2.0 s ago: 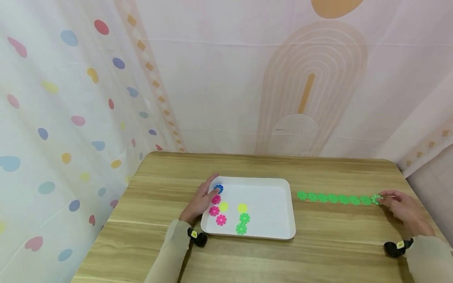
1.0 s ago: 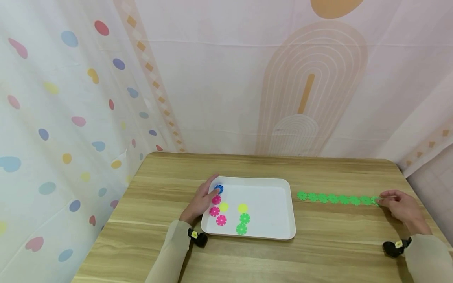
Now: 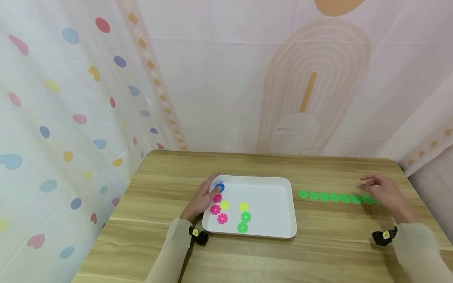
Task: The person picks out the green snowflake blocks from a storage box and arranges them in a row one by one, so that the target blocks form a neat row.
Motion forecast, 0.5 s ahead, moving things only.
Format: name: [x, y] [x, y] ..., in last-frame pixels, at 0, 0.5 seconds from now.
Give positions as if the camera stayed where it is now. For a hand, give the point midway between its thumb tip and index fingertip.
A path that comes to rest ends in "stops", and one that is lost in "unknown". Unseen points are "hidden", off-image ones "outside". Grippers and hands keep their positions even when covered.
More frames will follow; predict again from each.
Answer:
right hand: [345, 180] [291, 174]

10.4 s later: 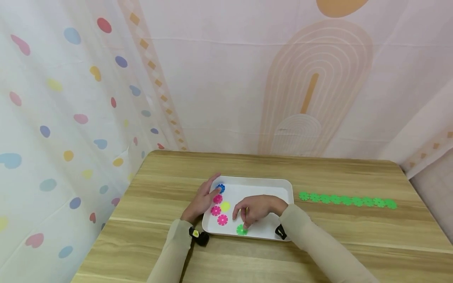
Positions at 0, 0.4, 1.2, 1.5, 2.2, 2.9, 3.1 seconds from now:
green snowflake block: [242, 230] [242, 229] [241, 228] [242, 226] [243, 224] [246, 218] [247, 212]
right hand: [229, 223] [229, 225] [230, 227] [231, 225] [232, 222] [234, 214] [235, 209]

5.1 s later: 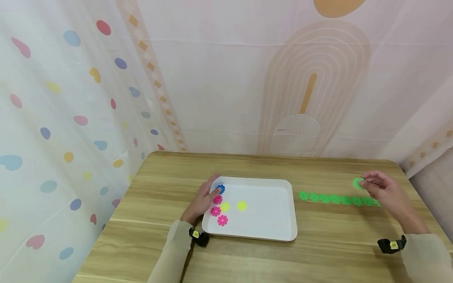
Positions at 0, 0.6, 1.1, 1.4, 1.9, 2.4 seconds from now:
green snowflake block: hidden [393, 193] [402, 199] [402, 203] stops

